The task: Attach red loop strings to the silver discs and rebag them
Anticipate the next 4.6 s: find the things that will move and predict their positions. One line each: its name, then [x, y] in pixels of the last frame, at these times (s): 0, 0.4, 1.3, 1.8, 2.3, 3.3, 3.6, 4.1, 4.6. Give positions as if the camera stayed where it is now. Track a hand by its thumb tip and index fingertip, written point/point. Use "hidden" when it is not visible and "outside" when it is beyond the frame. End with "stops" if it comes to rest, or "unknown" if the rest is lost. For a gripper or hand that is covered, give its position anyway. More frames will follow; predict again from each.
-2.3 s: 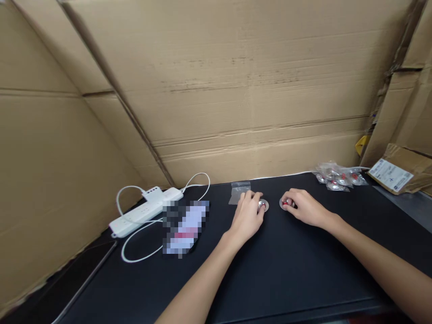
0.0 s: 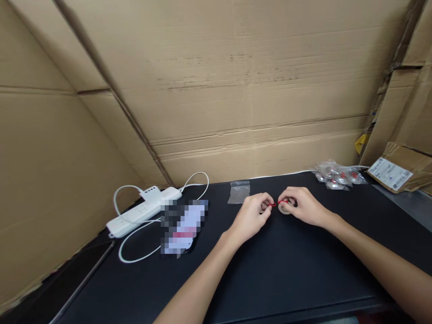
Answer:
silver disc: [266, 207] [266, 207] [264, 205] [260, 202] [266, 202] [272, 196] [273, 196] [276, 194] [280, 195]
red loop string: [283, 202] [282, 192] [281, 198] [272, 198] [277, 200] [278, 197] [277, 197] [282, 194] [284, 193]
red loop string: [272, 205] [272, 196] [274, 197] hidden hidden hidden hidden hidden hidden
left hand: [271, 207]/[276, 208] [269, 195]/[273, 194] [264, 203]/[265, 203] [264, 201]/[264, 199] [270, 202]/[268, 203] [274, 195]/[278, 193] [276, 195]/[279, 193] [278, 196]/[281, 190] [281, 199]/[283, 190]
right hand: [284, 203]/[280, 206] [284, 193]/[281, 193] [284, 202]/[284, 200] [274, 204]/[269, 199] [278, 202]/[276, 203] [279, 197]/[281, 196] [279, 197]/[275, 197] [283, 193]/[278, 195] [284, 192]/[282, 197]

